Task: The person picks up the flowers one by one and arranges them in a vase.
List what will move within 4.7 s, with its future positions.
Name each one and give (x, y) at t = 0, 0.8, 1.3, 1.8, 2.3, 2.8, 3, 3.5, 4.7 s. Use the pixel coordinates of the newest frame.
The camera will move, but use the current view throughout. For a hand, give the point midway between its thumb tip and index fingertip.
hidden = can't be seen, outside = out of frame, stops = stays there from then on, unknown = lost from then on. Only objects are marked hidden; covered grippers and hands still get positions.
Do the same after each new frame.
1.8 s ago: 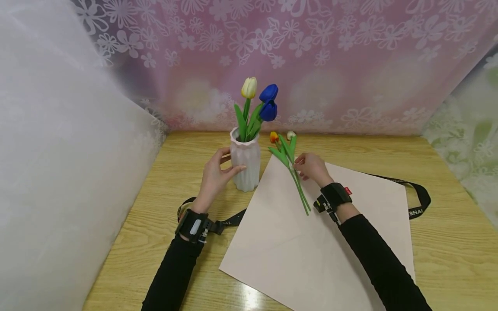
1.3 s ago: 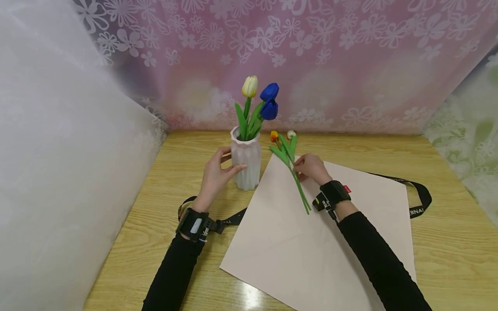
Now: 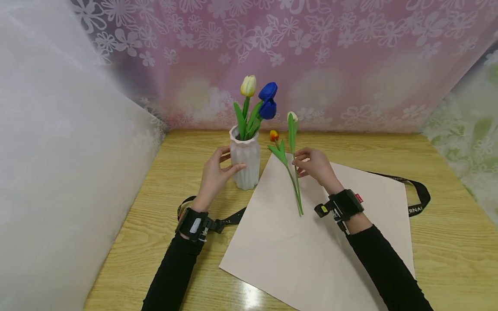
white tulip: (293, 150) (295, 119) (295, 89) (281, 81) (269, 79) (258, 83) (253, 86) (246, 94) (236, 113)
right hand: (297, 159) (297, 131) (293, 107) (275, 96) (264, 95) (253, 99) (249, 102) (244, 110) (241, 128)

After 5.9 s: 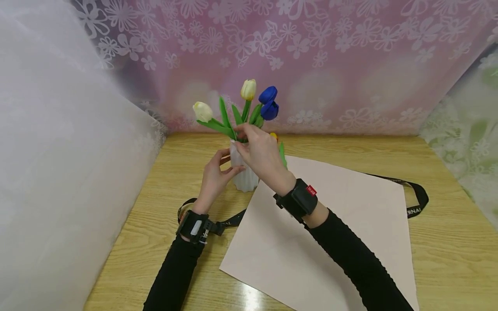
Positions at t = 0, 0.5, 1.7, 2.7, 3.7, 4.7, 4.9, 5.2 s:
yellow-orange tulip: (284, 162) (284, 162) (284, 162) (287, 164) (296, 140) (298, 88) (287, 89) (276, 92)
right hand: (238, 137) (235, 137) (290, 161) (292, 173) (299, 150) (288, 106) (275, 108) (268, 111)

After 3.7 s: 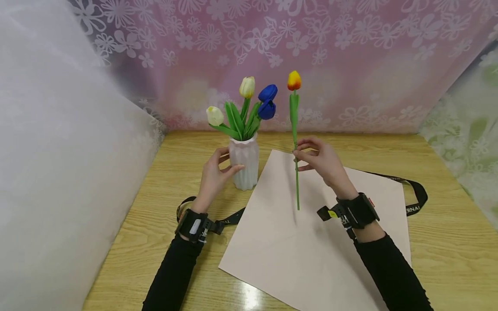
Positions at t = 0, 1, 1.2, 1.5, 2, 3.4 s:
yellow-orange tulip: (295, 138) (297, 84) (286, 85) (275, 89) (247, 115) hidden
right hand: (298, 148) (288, 104) (274, 106) (267, 109) (250, 128) unknown

